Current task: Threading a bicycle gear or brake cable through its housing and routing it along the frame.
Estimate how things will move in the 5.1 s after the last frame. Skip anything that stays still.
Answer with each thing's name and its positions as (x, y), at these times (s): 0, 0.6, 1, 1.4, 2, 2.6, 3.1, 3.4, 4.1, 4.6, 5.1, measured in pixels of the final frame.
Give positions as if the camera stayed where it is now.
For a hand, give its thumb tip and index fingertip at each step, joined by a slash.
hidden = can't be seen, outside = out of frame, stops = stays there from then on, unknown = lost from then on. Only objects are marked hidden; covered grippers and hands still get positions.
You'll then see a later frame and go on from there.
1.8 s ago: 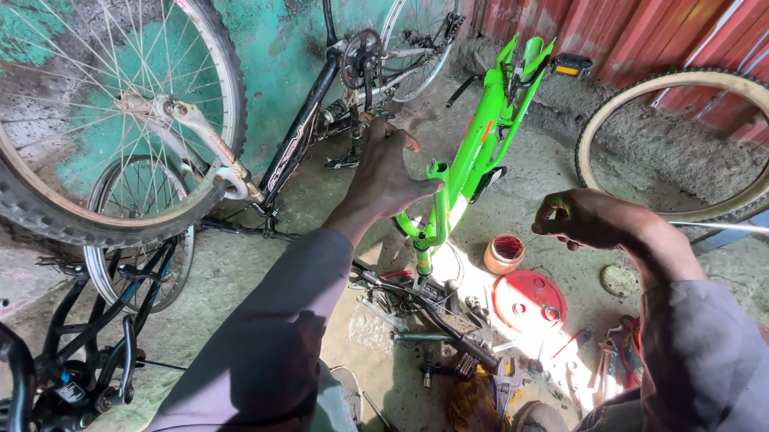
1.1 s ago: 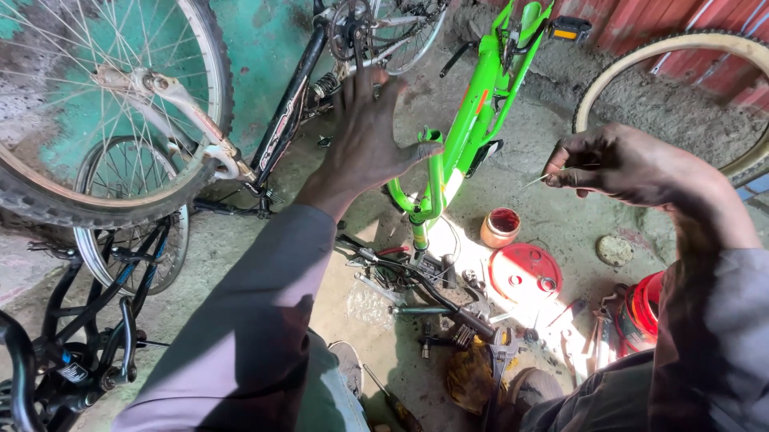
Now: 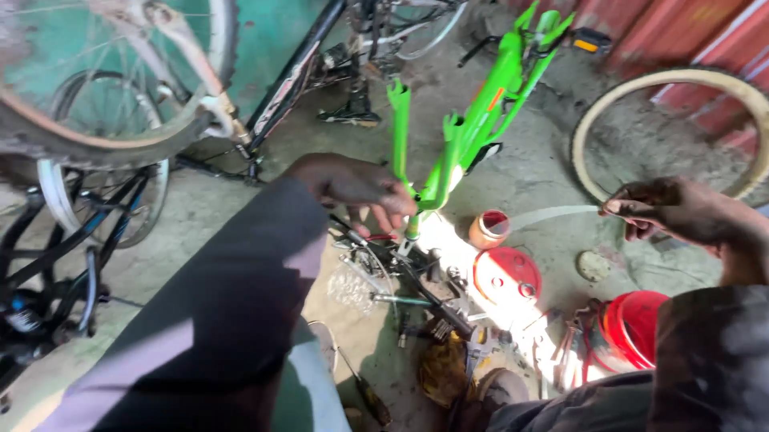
left hand: (405, 215)/(404, 222) (374, 198)/(361, 198) (375, 201)/(362, 198) (369, 199)/(359, 201) (371, 197)/(358, 199) (372, 196)/(360, 201) (409, 167)/(401, 172) (417, 176)/(401, 176) (431, 147)/(423, 168) (429, 178)/(409, 172) (395, 223)/(381, 232)
right hand: (617, 214)/(610, 223) (595, 223)/(580, 219) (583, 224)/(572, 215) (584, 220)/(574, 213) (590, 221)/(575, 209) (586, 219)/(573, 210) (587, 225)/(572, 216) (495, 270)/(491, 264) (394, 317)/(399, 307) (383, 378)/(386, 365) (473, 298)/(465, 288)

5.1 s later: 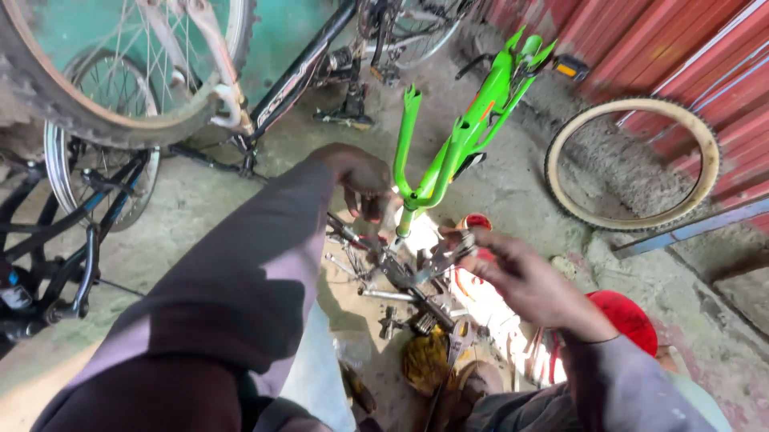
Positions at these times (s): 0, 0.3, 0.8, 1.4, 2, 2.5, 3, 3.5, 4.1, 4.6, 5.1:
black brake caliper: (442, 260) (466, 146) (496, 130) (488, 158) (483, 166) (503, 146) (499, 191) (494, 119) (507, 115) (496, 125) (462, 151)
short black cable housing: hidden (509, 249) hidden hidden hidden (534, 212) (524, 231) (512, 91) hidden hidden (525, 131)
left hand: (394, 208)/(380, 216) (419, 159)/(422, 172) (500, 139)/(497, 127) (490, 151)/(509, 143) (447, 123)/(451, 118) (350, 47)/(344, 38) (497, 169)/(488, 180) (490, 134)/(487, 145) (490, 129)/(487, 141) (491, 123)/(480, 150) (481, 148)/(468, 160)
right hand: (467, 264)/(460, 258) (500, 174)/(503, 190) (494, 174)/(496, 168) (486, 180)/(491, 169) (487, 179)/(492, 189) (548, 135)/(538, 158) (523, 148)/(517, 185) (498, 154)/(498, 151) (527, 144)/(500, 153) (511, 152)/(483, 166) (463, 196)/(470, 189)

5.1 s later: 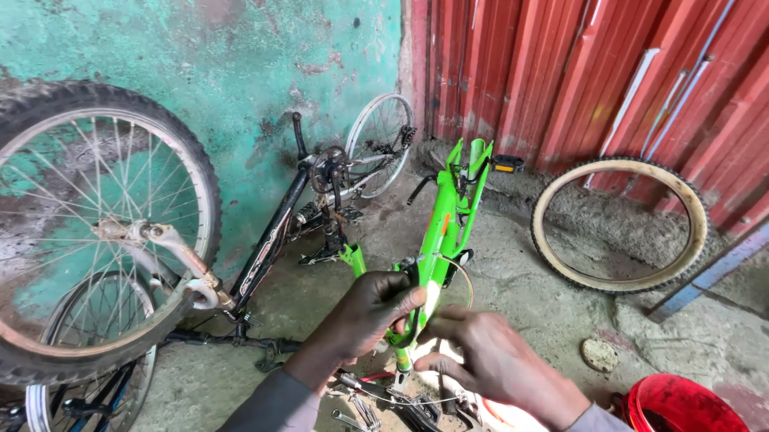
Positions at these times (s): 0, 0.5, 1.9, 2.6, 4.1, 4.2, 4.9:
black brake caliper: (408, 306) (438, 298) (423, 282) (463, 307) (502, 255) (499, 257) (486, 260)
short black cable housing: (461, 271) (484, 374) (451, 374) (461, 405) (410, 370) (417, 373) (418, 372)
left hand: (424, 299)/(418, 312) (427, 316)/(420, 305) (421, 292)/(419, 274) (464, 345)/(467, 328) (436, 275)/(452, 305) (435, 276)/(454, 309) (451, 302)/(445, 290)
right hand: (419, 357)/(431, 339) (446, 319)/(449, 308) (446, 316)/(429, 306) (441, 342)/(442, 337) (479, 270)/(489, 270) (481, 267)/(490, 269) (484, 272)/(494, 273)

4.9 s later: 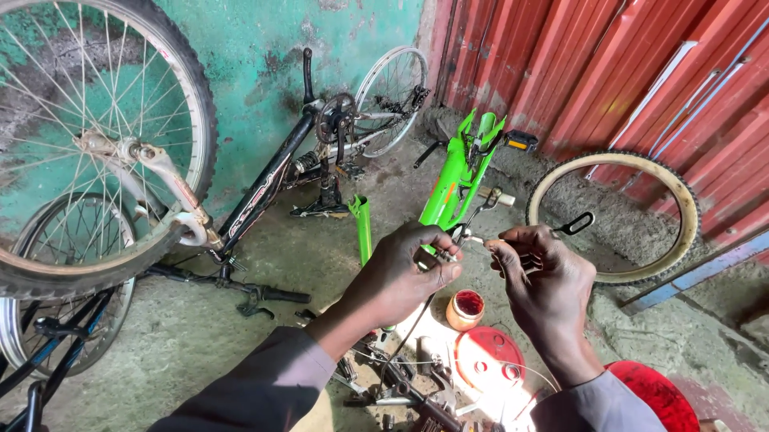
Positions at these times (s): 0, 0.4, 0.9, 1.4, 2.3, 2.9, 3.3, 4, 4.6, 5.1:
black brake caliper: (499, 228) (491, 234) (482, 240) (476, 231) (474, 250) (477, 245) (470, 228) (475, 224) (492, 234) (486, 237)
short black cable housing: (412, 329) (409, 335) (410, 321) (392, 319) (394, 324) (392, 322) (404, 313) (414, 313) (408, 308) (393, 333)
left hand: (456, 265)/(451, 252) (449, 270)/(451, 263) (446, 236)/(451, 247) (429, 225)/(442, 237) (428, 223)/(440, 246) (437, 241)/(449, 243) (429, 227)/(444, 226) (438, 227)/(451, 223) (443, 237)/(440, 231) (447, 235)/(434, 229)
right hand: (494, 240)/(505, 242) (484, 244)/(493, 238) (474, 248)/(484, 237) (477, 250)/(471, 251) (480, 252)/(468, 255) (486, 234)/(477, 241) (465, 252)/(465, 261) (478, 245)/(474, 256) (486, 243)/(485, 250) (487, 244)/(478, 267)

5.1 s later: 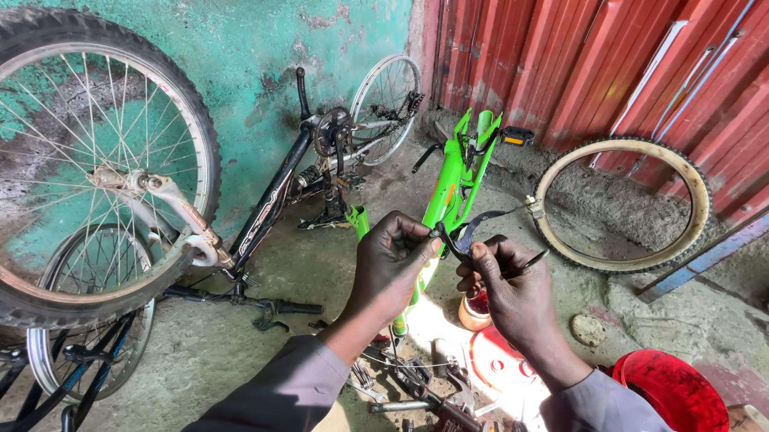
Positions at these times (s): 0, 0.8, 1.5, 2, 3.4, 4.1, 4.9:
black brake caliper: (476, 240) (479, 236) (491, 233) (484, 242) (523, 253) (479, 252) hidden
short black cable housing: (394, 342) (407, 352) (444, 331) (414, 363) (418, 339) hidden hidden
green bicycle fork: (362, 226) (362, 226) (362, 226) (362, 226) (362, 226) (362, 226) (398, 295)
left hand: (438, 242)/(426, 237) (439, 239)/(429, 244) (448, 259)/(439, 250) (442, 258)/(446, 267) (480, 257)/(475, 255) (433, 269)/(441, 288) (381, 251)/(373, 257)
right hand: (478, 246)/(471, 270) (485, 227)/(481, 252) (497, 225)/(493, 245) (454, 255)/(474, 254) (490, 248)/(489, 246) (459, 260)/(468, 270) (446, 388)/(457, 358)

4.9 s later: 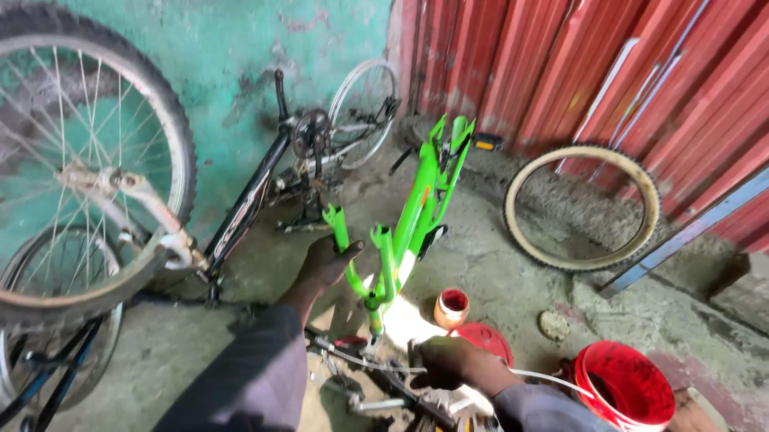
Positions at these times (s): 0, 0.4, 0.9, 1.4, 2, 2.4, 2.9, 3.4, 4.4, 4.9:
long silver inner cable: (529, 374) (529, 374) (529, 374) (529, 374) (529, 374) (529, 374) (539, 372) (500, 364) (534, 366) (503, 358)
short black cable housing: hidden hidden hidden hidden (362, 355) (362, 355) (440, 347) (431, 264) (429, 212) (427, 293)
green bicycle fork: (373, 288) (372, 276) (391, 274) (369, 285) (373, 274) stops
left hand: (358, 251)/(350, 257) (363, 220)/(361, 233) (372, 218)/(371, 232) (363, 234)/(356, 239) (345, 296)/(335, 301) (345, 393)/(364, 351) (403, 352)/(402, 361) (411, 285)/(404, 300) (424, 273)/(422, 307) (384, 338)/(358, 321)
right hand: (419, 381)/(429, 353) (390, 266)/(419, 226) (405, 252)/(411, 252) (408, 265)/(419, 260) (421, 362)/(420, 352) (408, 392)/(423, 385) (425, 353)/(433, 360) (463, 261)/(458, 263) (426, 316)/(429, 297) (412, 349)/(414, 344)

